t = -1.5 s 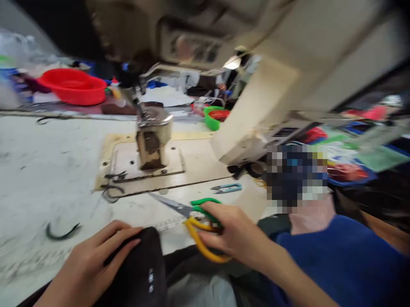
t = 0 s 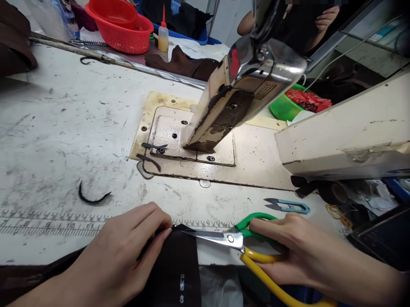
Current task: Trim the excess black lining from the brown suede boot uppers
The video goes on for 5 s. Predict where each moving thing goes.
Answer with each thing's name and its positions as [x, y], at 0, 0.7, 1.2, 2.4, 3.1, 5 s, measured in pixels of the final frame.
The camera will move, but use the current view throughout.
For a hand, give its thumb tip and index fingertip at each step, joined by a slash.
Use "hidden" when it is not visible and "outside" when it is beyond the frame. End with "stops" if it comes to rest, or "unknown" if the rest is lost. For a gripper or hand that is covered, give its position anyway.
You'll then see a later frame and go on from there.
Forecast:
green and yellow scissors: [240, 242] [238, 236] [236, 235] [210, 233] [185, 227] hidden
brown suede boot upper: [167, 273] [167, 273] [166, 282] outside outside hidden
black lining strip: hidden hidden hidden [187, 212] [178, 190] [113, 135]
left hand: [164, 229]/[171, 232] [162, 227]/[169, 234] [162, 229]/[167, 239] [174, 227]/[169, 228] [164, 208]/[162, 211] unknown
right hand: [248, 259]/[273, 256] [245, 250]/[265, 247] [247, 235]/[262, 241] [218, 251]/[238, 241] [194, 239]/[210, 229] unknown

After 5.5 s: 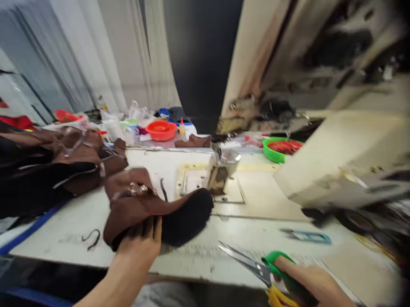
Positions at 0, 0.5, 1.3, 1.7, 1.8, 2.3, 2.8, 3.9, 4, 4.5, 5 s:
green and yellow scissors: hidden [234, 284] [228, 289] [215, 272] [208, 265] [208, 257] [202, 253] [188, 238] [184, 235] [192, 239] [195, 245]
brown suede boot upper: [154, 213] [183, 225] [178, 220] [183, 222] [187, 222] [187, 223] [187, 223] [189, 222] [188, 221] [170, 215] [166, 216]
left hand: [136, 224]/[153, 208] [172, 269]/[191, 267] [190, 244]/[187, 247] [185, 235]/[183, 239] [185, 234]/[183, 238] [183, 227]/[180, 228] [183, 228]/[182, 232] [185, 224]/[181, 217] [183, 223]/[181, 217] [157, 245]/[154, 247] [153, 245]/[161, 233]

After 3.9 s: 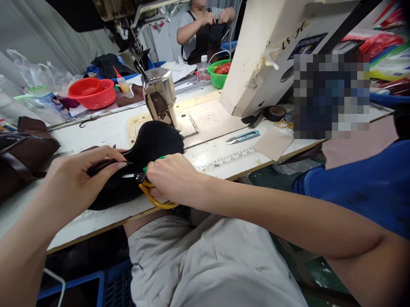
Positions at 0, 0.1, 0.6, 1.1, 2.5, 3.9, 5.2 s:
green and yellow scissors: [143, 178] [139, 177] [152, 179] [155, 181] [151, 196] [135, 231] [201, 152]
brown suede boot upper: [131, 162] [131, 161] [121, 169] [118, 172] [118, 181] [119, 185] hidden
left hand: [122, 163]/[123, 162] [120, 163]/[123, 161] [115, 197]/[114, 201] [113, 200]/[119, 188] [101, 214]/[106, 199] [107, 212]/[103, 206] unknown
right hand: [155, 184]/[159, 179] [151, 186]/[154, 179] [159, 184]/[166, 176] [168, 180]/[169, 171] [166, 196]/[168, 194] [139, 226]/[141, 252] [186, 174]/[196, 168]

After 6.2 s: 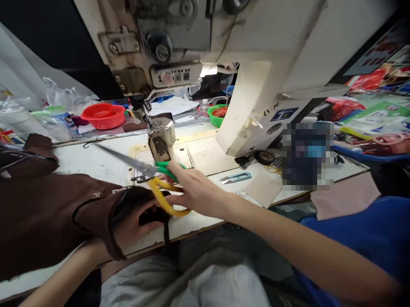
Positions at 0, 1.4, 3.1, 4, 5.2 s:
green and yellow scissors: [156, 175] [199, 211] [185, 215] [183, 214] [162, 236]
brown suede boot upper: [70, 217] [104, 199] hidden hidden [105, 193]
left hand: [161, 214]/[164, 207] [160, 207]/[158, 215] unknown
right hand: [170, 195]/[172, 181] [209, 214]/[214, 206] [196, 222]/[201, 214] [191, 220]/[200, 218] [166, 252]/[175, 244]

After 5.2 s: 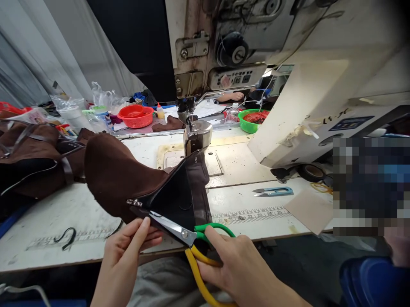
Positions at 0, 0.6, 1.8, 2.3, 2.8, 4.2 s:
green and yellow scissors: [192, 240] [231, 283] [236, 171] [187, 212] [234, 209] [245, 224]
brown suede boot upper: [144, 188] [140, 192] hidden hidden [205, 259] [193, 260]
left hand: [152, 220]/[153, 222] [169, 249]/[166, 257] unknown
right hand: [197, 259]/[207, 253] outside/[253, 295] [225, 187]/[239, 183] [202, 235]/[203, 218] [238, 231]/[245, 226] [252, 219]/[264, 219]

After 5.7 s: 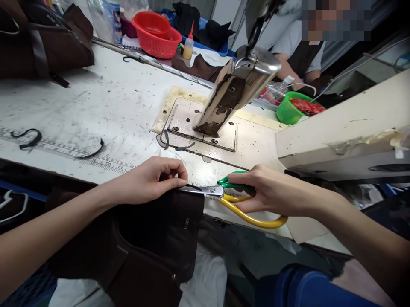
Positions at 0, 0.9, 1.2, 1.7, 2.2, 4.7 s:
green and yellow scissors: [222, 193] [203, 189] [197, 191] [187, 186] [180, 184] hidden
brown suede boot upper: [138, 252] [138, 259] [134, 260] [124, 255] [119, 245] hidden
brown suede boot upper: [45, 38] [45, 38] [45, 38] [45, 38] [45, 38] outside
black lining strip: [191, 185] [190, 166] [187, 161] [178, 156] [173, 158] [78, 148]
left hand: [190, 181]/[184, 187] [192, 164]/[185, 170] [193, 156]/[183, 162] [181, 141]/[178, 147] [170, 128]/[171, 138] outside
right hand: [228, 203]/[247, 195] [213, 198]/[228, 190] [204, 200]/[221, 192] [198, 194]/[211, 185] [198, 187]/[202, 179] unknown

